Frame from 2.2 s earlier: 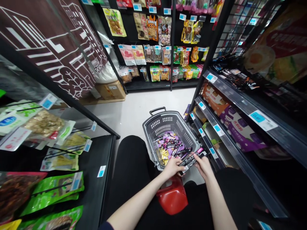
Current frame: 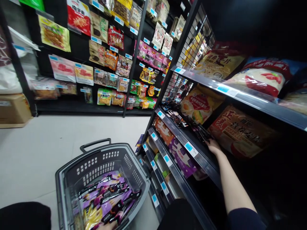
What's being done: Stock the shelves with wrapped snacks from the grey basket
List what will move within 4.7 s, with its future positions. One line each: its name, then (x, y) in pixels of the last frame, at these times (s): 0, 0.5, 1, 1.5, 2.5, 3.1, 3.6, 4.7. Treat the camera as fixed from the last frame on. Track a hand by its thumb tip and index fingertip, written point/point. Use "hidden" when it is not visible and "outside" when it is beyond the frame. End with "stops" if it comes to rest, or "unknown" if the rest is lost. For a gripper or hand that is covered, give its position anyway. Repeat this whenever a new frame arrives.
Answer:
black and pink snack stick packet: (203, 136) (171, 164) (128, 217) outside (128, 229) (133, 220) (135, 223) outside
right hand: (206, 142)/(206, 141) (187, 163)/(184, 158) (140, 212)/(141, 204) (128, 218)/(130, 211) (146, 205)/(142, 199) (136, 209)/(134, 206) (137, 207)/(133, 209) (152, 196)/(143, 198)

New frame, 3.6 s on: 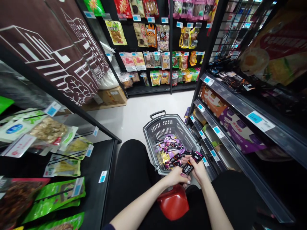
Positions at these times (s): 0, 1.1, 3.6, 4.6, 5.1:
black and pink snack stick packet: (189, 166) (191, 173) hidden hidden hidden
black and pink snack stick packet: hidden hidden (303, 103) (187, 162) (179, 176)
left hand: (192, 184)/(190, 179) (187, 174)/(190, 184) unknown
right hand: (190, 157)/(186, 157) (202, 153)/(193, 152) outside (196, 164)/(195, 158) (187, 166)/(187, 162)

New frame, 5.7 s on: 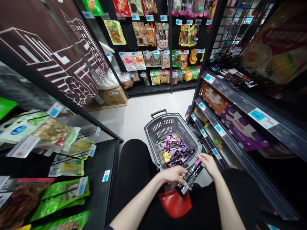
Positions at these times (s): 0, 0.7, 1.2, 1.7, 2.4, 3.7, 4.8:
black and pink snack stick packet: (190, 176) (189, 177) (186, 162) (191, 165) (194, 164) (196, 164) (184, 151)
left hand: (188, 189)/(190, 184) (188, 172)/(194, 185) (191, 171)/(189, 168) (193, 177)/(191, 173) (196, 180)/(191, 178) (190, 178)/(184, 175) unknown
right hand: (198, 155)/(195, 157) (200, 157)/(196, 155) (185, 161)/(186, 159) (197, 152)/(193, 152) (202, 150)/(198, 151) (204, 149)/(198, 154) (192, 149)/(184, 145)

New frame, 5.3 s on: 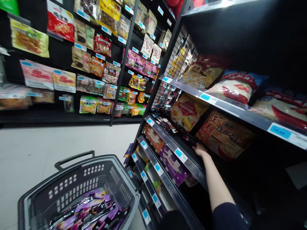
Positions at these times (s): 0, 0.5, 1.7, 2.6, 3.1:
black and pink snack stick packet: (191, 140) (176, 160) outside outside outside
right hand: (194, 145)/(195, 142) (187, 161)/(184, 159) (128, 226)/(128, 223) (134, 218)/(133, 229) (137, 221)/(134, 224)

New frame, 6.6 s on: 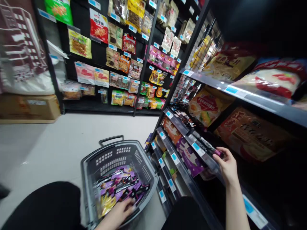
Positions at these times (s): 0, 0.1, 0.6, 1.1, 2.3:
black and pink snack stick packet: (207, 144) (189, 158) (132, 223) (144, 216) (148, 209)
right hand: (213, 153)/(215, 147) (199, 165)/(202, 157) (141, 207)/(144, 198) (151, 195)/(152, 196) (153, 194)/(151, 194)

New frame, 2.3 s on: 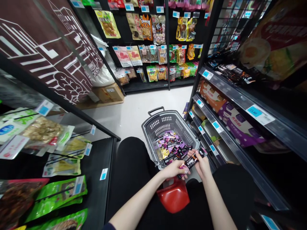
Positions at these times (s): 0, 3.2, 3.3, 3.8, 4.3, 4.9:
black and pink snack stick packet: hidden (246, 165) (235, 202) (202, 183) (175, 155) (175, 148)
left hand: (190, 173)/(186, 171) (146, 171)/(169, 131) unknown

